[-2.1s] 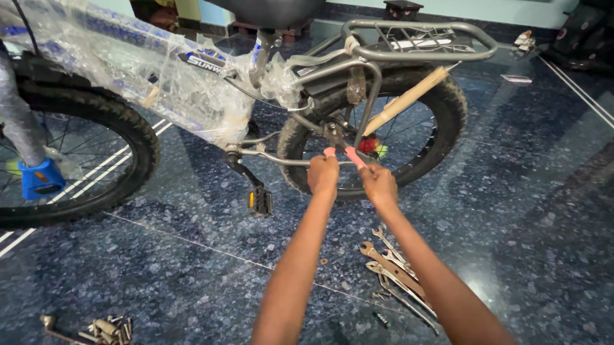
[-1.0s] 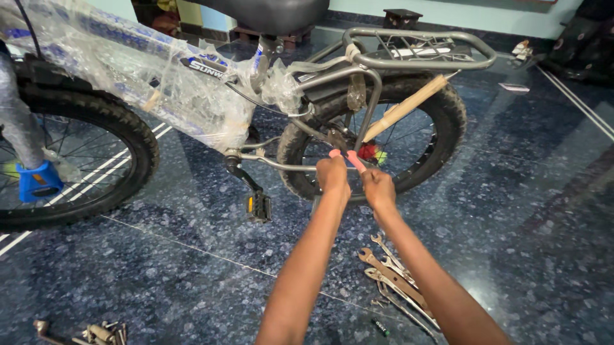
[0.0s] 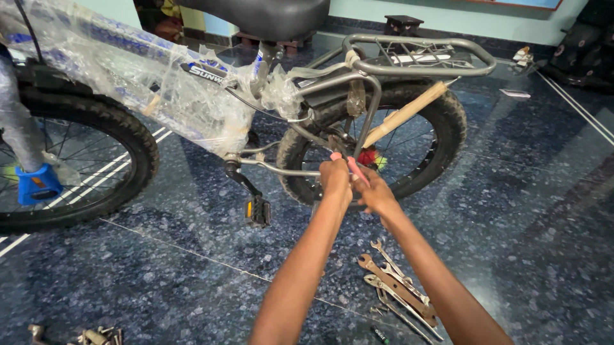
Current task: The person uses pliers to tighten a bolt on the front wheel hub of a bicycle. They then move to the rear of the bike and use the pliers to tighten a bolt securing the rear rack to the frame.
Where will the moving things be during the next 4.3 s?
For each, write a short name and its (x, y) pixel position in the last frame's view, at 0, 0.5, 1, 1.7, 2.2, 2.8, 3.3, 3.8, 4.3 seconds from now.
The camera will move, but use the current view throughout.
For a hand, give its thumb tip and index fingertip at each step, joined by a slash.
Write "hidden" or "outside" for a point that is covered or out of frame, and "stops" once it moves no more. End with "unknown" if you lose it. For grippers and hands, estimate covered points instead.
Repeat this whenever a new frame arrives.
left hand: (338, 152)/(350, 160) (341, 156)/(350, 160) (343, 163)/(355, 161) (349, 162)/(361, 167) (346, 160)/(354, 163) (345, 161)/(352, 163) (350, 158)/(354, 163) (354, 159)/(354, 164) (353, 168)/(352, 165)
right hand: (355, 180)/(358, 170) (346, 179)/(359, 161) (342, 198)/(356, 161) (344, 202)/(351, 171) (339, 206)/(354, 171) (339, 212)/(347, 175) (337, 200)/(348, 166) stops

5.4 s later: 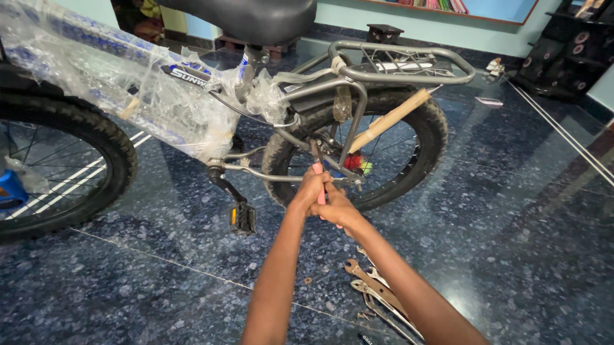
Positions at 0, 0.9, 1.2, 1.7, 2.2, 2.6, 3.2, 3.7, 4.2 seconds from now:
left hand: (329, 177)/(326, 170) (333, 172)/(330, 173) (333, 172)/(329, 173) (330, 170)/(329, 173) (333, 169)/(328, 175) (335, 166)/(311, 165) (337, 167)/(330, 172) (338, 169)/(317, 164) (339, 169)/(319, 165)
right hand: (311, 209)/(328, 179) (318, 204)/(318, 180) (317, 201)/(317, 183) (314, 200)/(318, 185) (315, 201)/(314, 178) (316, 199)/(314, 183) (318, 198)/(318, 191) (323, 192)/(318, 179) (328, 195)/(324, 176)

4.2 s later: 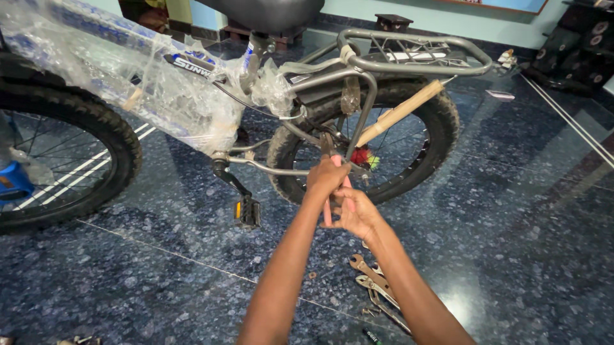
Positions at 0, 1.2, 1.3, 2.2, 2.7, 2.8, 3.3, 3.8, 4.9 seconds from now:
left hand: (349, 165)/(329, 161) (353, 164)/(337, 162) (350, 164)/(331, 160) (347, 168)/(335, 165) (353, 164)/(336, 163) (354, 162)/(337, 163) (352, 159)/(341, 162) (351, 165)/(334, 163) (353, 164)/(335, 166)
right hand: (339, 192)/(334, 172) (348, 193)/(341, 169) (347, 195)/(341, 169) (344, 194)/(335, 171) (352, 191)/(342, 170) (354, 188)/(343, 169) (352, 184)/(341, 169) (349, 196)/(341, 172) (353, 191)/(340, 170)

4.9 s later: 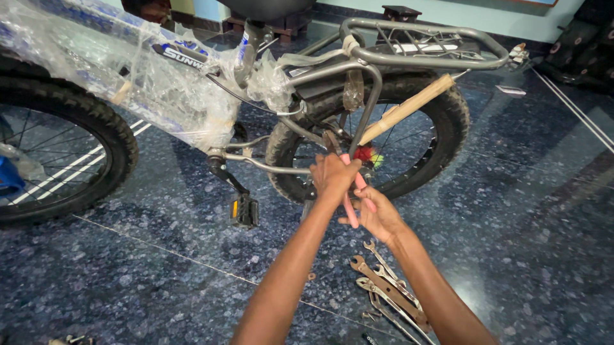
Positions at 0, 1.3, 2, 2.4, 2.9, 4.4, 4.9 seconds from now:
pink-handled pliers: (346, 170) (339, 170) (335, 170) (331, 169) (329, 171) (338, 169) (331, 168)
left hand: (360, 163)/(340, 164) (345, 159)/(344, 162) (348, 156)/(337, 154) (346, 159)/(326, 156) (344, 162)/(330, 160) (334, 190)/(328, 178) (319, 187)/(314, 176)
right hand: (358, 191)/(346, 169) (332, 193)/(334, 179) (334, 190)/(332, 172) (338, 187)/(326, 182) (334, 199)/(331, 175) (350, 190)/(347, 195) (348, 189)/(342, 192)

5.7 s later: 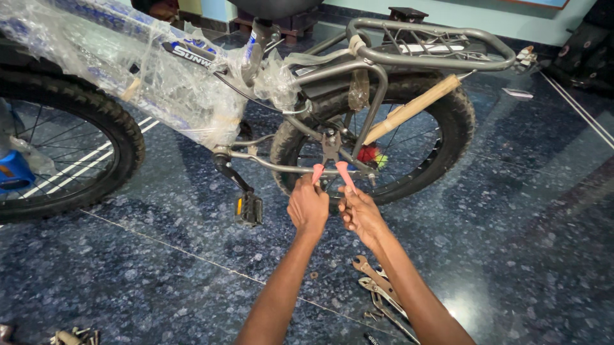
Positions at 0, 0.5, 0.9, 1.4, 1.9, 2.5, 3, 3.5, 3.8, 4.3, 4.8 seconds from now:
pink-handled pliers: (330, 169) (334, 169) (338, 168) (342, 167) (332, 190) (305, 181) (302, 181) (303, 181) (302, 182) (304, 182) (311, 191)
left hand: (317, 186)/(313, 177) (326, 184)/(322, 177) (333, 182)/(328, 175) (336, 173)/(332, 168) (326, 188)/(319, 196) (301, 178)/(295, 188) (298, 179)/(290, 185) (298, 180)/(292, 188) (299, 180)/(292, 189) (299, 178)/(294, 187) (306, 187)/(304, 195)
right hand: (348, 187)/(339, 191) (350, 186)/(339, 185) (356, 182)/(344, 185) (357, 181)/(350, 188) (337, 215)/(334, 214) (321, 135)/(325, 134) (328, 127)/(320, 138) (328, 149)/(324, 150) (320, 132)/(322, 132) (325, 126)/(326, 133) (339, 179)/(337, 184)

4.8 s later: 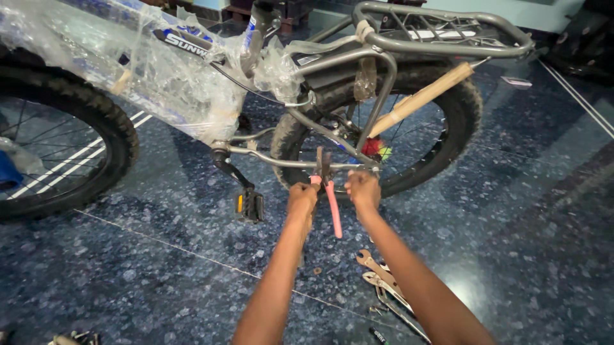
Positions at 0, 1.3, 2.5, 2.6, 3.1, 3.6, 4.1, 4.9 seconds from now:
pink-handled pliers: (323, 185) (363, 155) (363, 158) (368, 157) (361, 174) (327, 190) (332, 205) (349, 186)
left hand: (318, 181)/(316, 189) (358, 153)/(359, 161) (364, 153)/(368, 165) (363, 152)/(368, 165) (363, 172)/(361, 175) (329, 201)/(331, 192) (333, 217)/(334, 213) (358, 188)/(345, 176)
right hand: (351, 173)/(349, 177) (367, 156)/(362, 160) (385, 91)/(393, 83) (393, 72)/(402, 37) (382, 85)/(391, 20) (384, 80)/(400, 22) (401, 58)/(412, 28) (392, 102)/(409, 78)

